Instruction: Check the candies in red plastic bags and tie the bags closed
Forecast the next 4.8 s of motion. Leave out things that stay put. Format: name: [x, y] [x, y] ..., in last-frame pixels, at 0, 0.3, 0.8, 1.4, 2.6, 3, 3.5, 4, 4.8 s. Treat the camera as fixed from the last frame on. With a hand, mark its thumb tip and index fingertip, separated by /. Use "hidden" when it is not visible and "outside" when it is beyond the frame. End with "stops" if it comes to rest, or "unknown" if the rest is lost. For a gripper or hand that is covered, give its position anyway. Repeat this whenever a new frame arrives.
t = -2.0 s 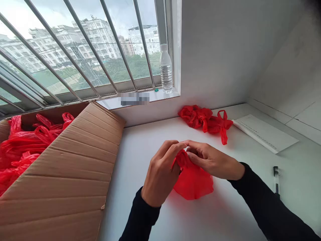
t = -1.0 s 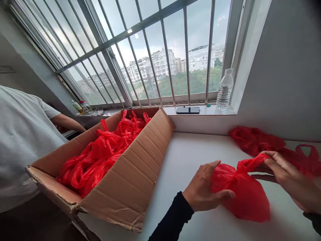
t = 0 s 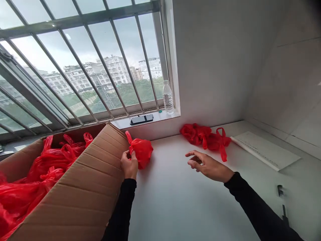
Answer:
red plastic bag of candies: [189, 133] [189, 133] [189, 133] [194, 203] [195, 217] [196, 214] [199, 219] [204, 221] [191, 225]
left hand: [134, 149]/[131, 149] [142, 152]/[133, 148] [164, 176]/[164, 168] [187, 211]/[194, 209] [168, 215]/[171, 208] [166, 213]/[166, 208] [189, 234]/[183, 210] [187, 224]/[179, 206] [155, 234]/[155, 223]
right hand: [189, 160]/[186, 158] [200, 147]/[199, 145] [188, 153]/[187, 151] [207, 206]/[192, 196] [223, 198]/[224, 206] [228, 198]/[227, 202] [228, 213]/[233, 224] [240, 211]/[235, 208] [241, 205]/[241, 205]

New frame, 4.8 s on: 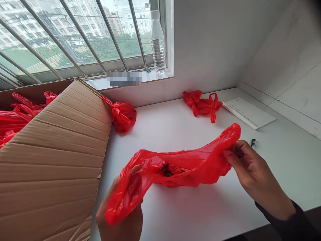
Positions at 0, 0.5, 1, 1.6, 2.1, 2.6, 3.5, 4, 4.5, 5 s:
red plastic bag of candies: [176, 171] [174, 177] [181, 186] [176, 179] [175, 180] [177, 177] [177, 177] [178, 174] [177, 171] [176, 172]
left hand: [139, 181]/[139, 173] [151, 194]/[152, 197] [148, 211]/[147, 191] [152, 195]/[142, 167] [148, 192]/[139, 166] [152, 193]/[142, 166] [152, 187]/[137, 160] [154, 186]/[142, 159] [154, 185]/[142, 159] [151, 184]/[136, 160]
right hand: [224, 151]/[222, 152] [197, 199]/[180, 202] [189, 179]/[180, 174] [186, 163]/[182, 167] unknown

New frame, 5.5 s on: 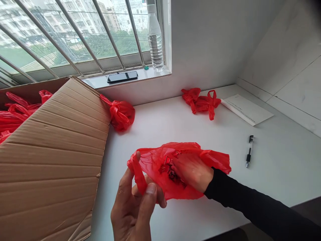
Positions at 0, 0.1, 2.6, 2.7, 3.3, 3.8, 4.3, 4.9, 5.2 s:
red plastic bag of candies: [176, 171] [176, 173] [201, 190] [210, 193] [202, 161] [185, 146] [166, 146] [172, 145] [172, 144]
left hand: [150, 180]/[136, 156] [149, 181]/[137, 157] [165, 155]/[164, 148] [192, 167]/[175, 143] [191, 142]/[191, 141] [174, 121]/[175, 123] [169, 120]/[175, 135] [150, 135]/[166, 124] [157, 132]/[176, 121]

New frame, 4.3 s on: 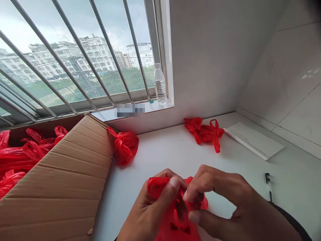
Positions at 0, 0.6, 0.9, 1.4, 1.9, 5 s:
red plastic bag of candies: [180, 216] [184, 201] [183, 201] [178, 182] [167, 182] hidden
left hand: [180, 177]/[188, 195] [159, 183]/[176, 173] [167, 181]/[186, 171] [147, 162]/[153, 164] [132, 154]/[133, 168] [155, 160]/[160, 155]
right hand: [190, 209]/[189, 204] [181, 168]/[170, 165] [181, 169]/[181, 174] [188, 158]/[187, 163] [192, 157]/[193, 164] [200, 146]/[202, 151]

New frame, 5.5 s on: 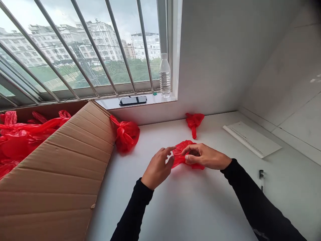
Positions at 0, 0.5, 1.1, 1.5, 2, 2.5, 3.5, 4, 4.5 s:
red plastic bag of candies: [186, 154] [185, 158] [179, 163] [180, 163] [178, 167] [179, 164] [174, 157] [174, 161] [176, 162]
left hand: [174, 156]/[178, 149] [178, 164]/[183, 165] [168, 160]/[168, 167] [174, 160]/[177, 153] [170, 153]/[171, 159] [169, 155]/[174, 147] [160, 143]/[161, 145] [162, 141]/[162, 140] [157, 146]/[161, 139]
right hand: [188, 155]/[185, 155] [193, 158]/[190, 159] [193, 149]/[189, 151] [192, 151]/[189, 153] [184, 157]/[182, 155] [188, 150]/[188, 152] [190, 146]/[190, 147] [190, 145]/[190, 147] [197, 146]/[196, 149]

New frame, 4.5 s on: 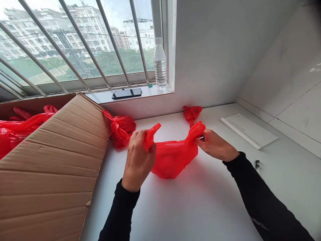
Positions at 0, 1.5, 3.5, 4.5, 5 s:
red plastic bag of candies: [172, 157] [171, 164] [172, 162] [176, 161] [191, 165]
left hand: [151, 142]/[155, 134] [158, 156]/[159, 139] [151, 149]/[152, 145] [135, 137]/[134, 143] [168, 146]/[164, 127]
right hand: [193, 140]/[193, 143] [180, 163]/[174, 163] unknown

